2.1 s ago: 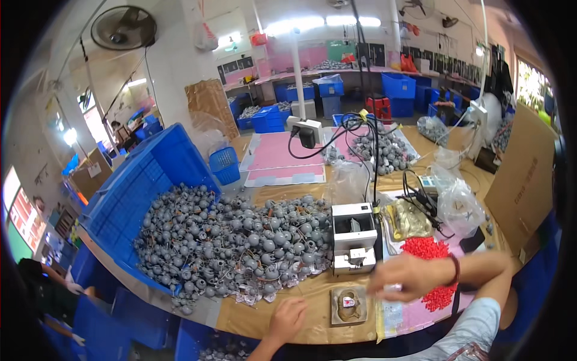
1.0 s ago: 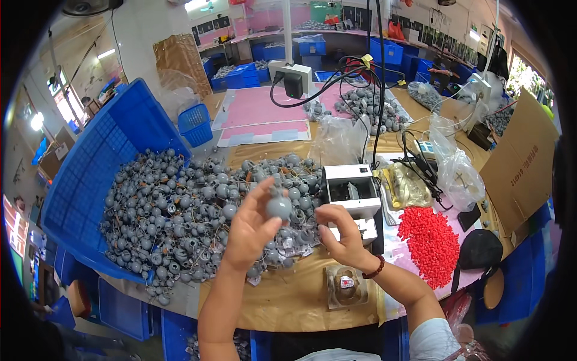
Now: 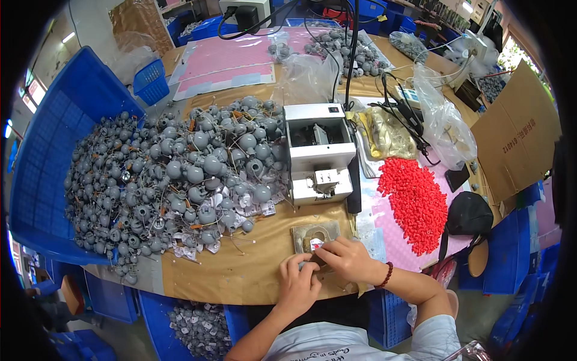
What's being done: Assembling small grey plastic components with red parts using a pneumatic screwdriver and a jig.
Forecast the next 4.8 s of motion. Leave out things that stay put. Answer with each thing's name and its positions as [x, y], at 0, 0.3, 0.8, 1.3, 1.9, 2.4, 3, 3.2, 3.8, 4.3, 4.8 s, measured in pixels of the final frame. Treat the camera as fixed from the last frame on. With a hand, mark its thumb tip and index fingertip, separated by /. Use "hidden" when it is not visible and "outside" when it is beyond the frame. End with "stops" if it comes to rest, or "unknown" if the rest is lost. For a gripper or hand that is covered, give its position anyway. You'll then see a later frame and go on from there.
black powered screwdriver: [354, 176] [354, 176] [354, 176] [354, 176] [354, 176] [354, 176] [354, 176] [354, 176] [375, 158] [367, 137] [342, 139]
grey plastic balls on string: [305, 265] [303, 261] [306, 260] [303, 253] [315, 250] [331, 233] [316, 238] stops
left hand: [313, 279]/[315, 268] [314, 274]/[313, 265] [310, 267]/[308, 252] [307, 264]/[310, 247] [307, 264]/[316, 249] [307, 264]/[316, 249] [309, 263]/[314, 250] [315, 255]/[315, 237] [316, 251]/[316, 236] stops
right hand: [328, 264]/[319, 253] [326, 261]/[319, 249] [327, 263]/[320, 251] [331, 263]/[325, 256] [350, 247]/[344, 235] [339, 240]/[332, 228] [316, 245]/[326, 237] [317, 244]/[325, 233] [361, 163]/[381, 146] [333, 143]/[346, 111] [312, 154]/[324, 136]

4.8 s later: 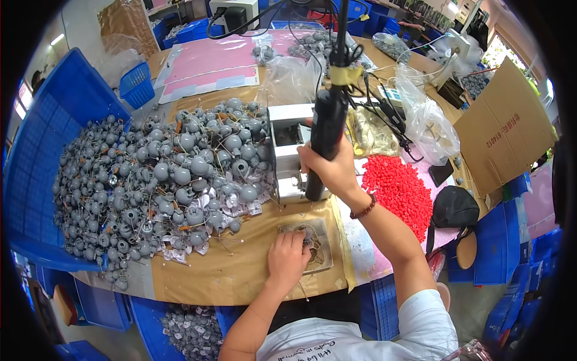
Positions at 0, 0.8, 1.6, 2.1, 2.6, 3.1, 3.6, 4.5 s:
black powered screwdriver: [326, 137] [344, 214] [353, 198] [340, 177] stops
left hand: [305, 248]/[303, 235] [304, 249]/[304, 236] [304, 247]/[301, 232] [304, 251]/[300, 239] [299, 259]/[294, 248] [219, 306]/[218, 299] [262, 221]/[263, 212] [305, 252]/[310, 242]
right hand: [298, 152]/[309, 135] [304, 236]/[309, 205] [319, 217]/[324, 196] [321, 220]/[318, 211] [309, 218]/[306, 220] [380, 188]/[381, 186] [370, 196]/[368, 195] [328, 237]/[328, 231]

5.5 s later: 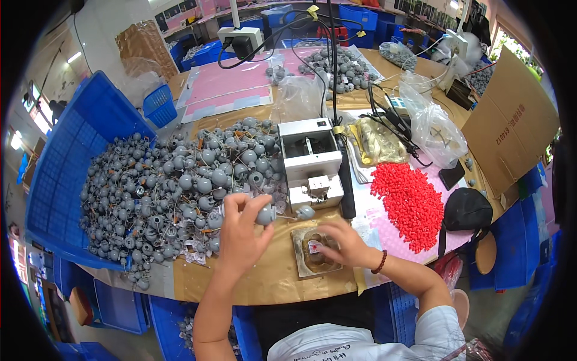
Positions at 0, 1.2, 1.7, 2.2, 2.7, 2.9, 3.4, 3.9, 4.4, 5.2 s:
black powered screwdriver: [345, 182] [345, 182] [345, 182] [345, 182] [345, 182] [345, 182] [346, 177] [347, 141] [341, 187] [347, 218]
grey plastic balls on string: [266, 215] [304, 264] [333, 243] [320, 238] [315, 240] [316, 241] [317, 242] [318, 243] [318, 246] [316, 247]
left hand: [268, 225]/[264, 203] [309, 269]/[301, 254] [311, 264]/[313, 249] [310, 263]/[313, 250] [310, 262]/[313, 251] [314, 253]/[312, 240] stops
right hand: [318, 251]/[317, 231] [324, 259]/[316, 250] [336, 250]/[330, 238] [324, 245]/[319, 231] [317, 245]/[315, 230] [318, 244]/[315, 227] [343, 180]/[352, 165] [315, 159]/[324, 133] [313, 214]/[317, 178] [310, 238]/[312, 211]

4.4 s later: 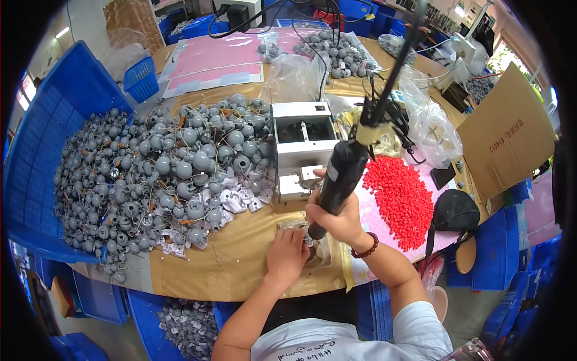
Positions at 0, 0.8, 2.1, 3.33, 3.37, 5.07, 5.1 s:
black powered screwdriver: [341, 180] [343, 214] [342, 172] stops
grey plastic balls on string: hidden hidden hidden hidden hidden [254, 202] [265, 217]
left hand: [304, 246]/[301, 233] [302, 246]/[301, 236] [303, 248]/[301, 235] [258, 216]/[261, 208] [261, 219]/[264, 211] [257, 155]/[265, 156] [273, 176]/[281, 177]
right hand: [307, 208]/[314, 169] [303, 235]/[307, 206] [307, 222]/[305, 214] [372, 189]/[370, 186] [372, 189]/[370, 187] [330, 224]/[334, 206] [334, 223]/[341, 203]

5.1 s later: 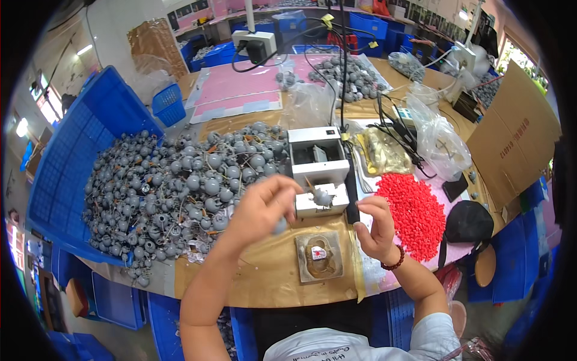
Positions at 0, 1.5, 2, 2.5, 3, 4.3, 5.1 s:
black powered screwdriver: [351, 187] [351, 187] [351, 187] [351, 187] [351, 187] [351, 187] [338, 148]
grey plastic balls on string: [280, 224] [306, 278] [304, 256] [305, 255] [336, 247] [322, 251] [322, 251]
left hand: [287, 190]/[294, 191] [310, 278]/[309, 273] [307, 271]/[314, 253] [309, 267]/[314, 252] [311, 268]/[316, 254] [318, 259]/[316, 247] [319, 259]/[316, 245]
right hand: [343, 233]/[347, 214] [329, 265]/[320, 260] [331, 262]/[319, 257] [332, 260]/[321, 251] [337, 253]/[331, 241] [346, 200]/[353, 183] [314, 163]/[323, 145]

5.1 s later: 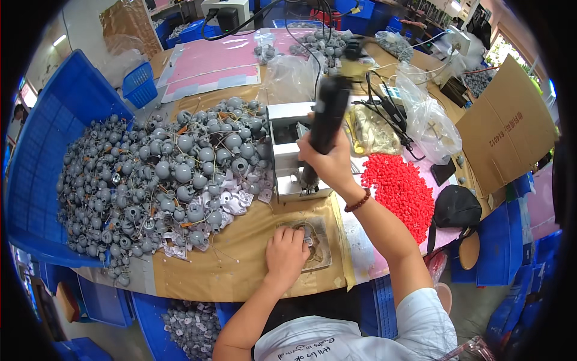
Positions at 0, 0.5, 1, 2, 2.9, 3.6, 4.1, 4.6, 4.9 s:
black powered screwdriver: [325, 126] [331, 187] [334, 199] [330, 227] [335, 166] stops
small white plastic base: hidden hidden hidden hidden hidden hidden [228, 201] [278, 250] [307, 242]
left hand: [304, 247]/[300, 232] [303, 246]/[299, 237] [301, 245]/[299, 236] [306, 247]/[300, 233] [303, 249]/[303, 238] [224, 312]/[223, 299] [239, 216]/[242, 205] [280, 260]/[277, 253] [306, 251]/[305, 244]
right hand: [298, 143]/[308, 123] [299, 215]/[306, 175] [299, 226]/[306, 187] [298, 246]/[295, 219] [327, 210]/[326, 196] [364, 202]/[363, 194] [376, 195]/[376, 194] [376, 196]/[376, 194] [371, 198]/[370, 193]

